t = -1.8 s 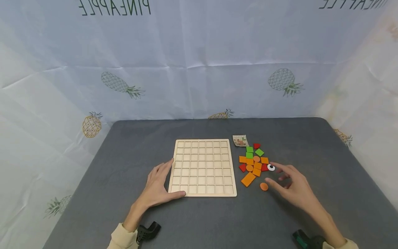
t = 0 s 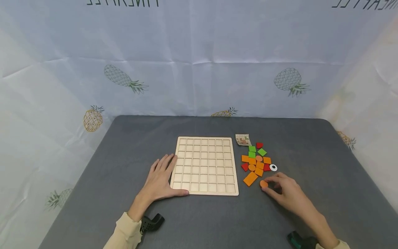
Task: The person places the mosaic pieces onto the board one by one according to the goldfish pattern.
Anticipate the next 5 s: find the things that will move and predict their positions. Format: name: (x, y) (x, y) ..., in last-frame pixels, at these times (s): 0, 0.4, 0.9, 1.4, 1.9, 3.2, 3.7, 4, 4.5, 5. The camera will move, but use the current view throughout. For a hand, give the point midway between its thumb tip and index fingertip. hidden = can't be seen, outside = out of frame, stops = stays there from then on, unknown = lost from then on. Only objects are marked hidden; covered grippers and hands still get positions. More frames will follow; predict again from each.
salmon round tile: (264, 184) (259, 180) (247, 175) (229, 170) (208, 168) (180, 169) stops
right hand: (264, 190) (259, 184) (247, 180) (230, 174) (206, 172) (179, 171) (178, 170) (178, 170) (178, 170) (180, 168)

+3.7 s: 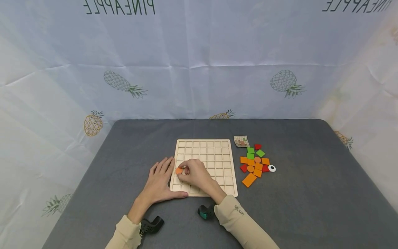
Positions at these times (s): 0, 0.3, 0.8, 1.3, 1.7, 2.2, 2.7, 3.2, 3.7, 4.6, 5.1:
right hand: (177, 173) (177, 173) (177, 173) (179, 170) (194, 169) (226, 168) (247, 168) (252, 171) stops

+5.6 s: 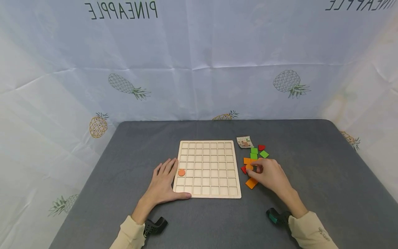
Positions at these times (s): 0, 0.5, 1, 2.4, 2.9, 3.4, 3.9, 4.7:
orange round tile: (249, 167) (240, 163) (225, 160) (184, 155) stops
right hand: (251, 171) (241, 167) (225, 163) (182, 157) stops

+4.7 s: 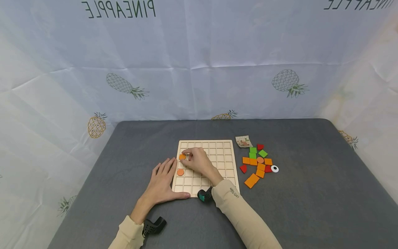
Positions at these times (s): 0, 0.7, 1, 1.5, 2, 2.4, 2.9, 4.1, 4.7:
right hand: (180, 157) (180, 159) (184, 157) (209, 156) (244, 159) (260, 159) (264, 160) (260, 161) (255, 161)

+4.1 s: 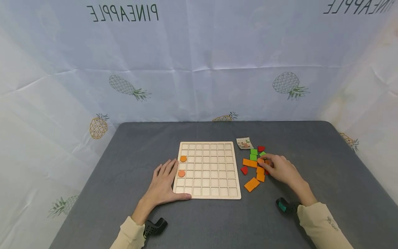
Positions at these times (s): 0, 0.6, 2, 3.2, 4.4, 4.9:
salmon round tile: (261, 161) (255, 160) (222, 166) (194, 177) (189, 182) (189, 182)
right hand: (261, 163) (256, 163) (221, 169) (191, 180) (187, 184) (187, 185)

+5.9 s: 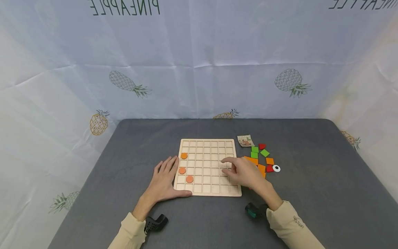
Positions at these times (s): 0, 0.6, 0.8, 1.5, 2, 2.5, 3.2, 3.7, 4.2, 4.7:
red square tile: (245, 167) (245, 167) (245, 167) (246, 168) (244, 169) (244, 169) (237, 169) (224, 171) (208, 175) (199, 178)
right hand: (222, 169) (242, 169) (245, 171) (248, 172) (246, 172) (245, 172) (237, 174) (224, 176) (207, 179) (198, 182)

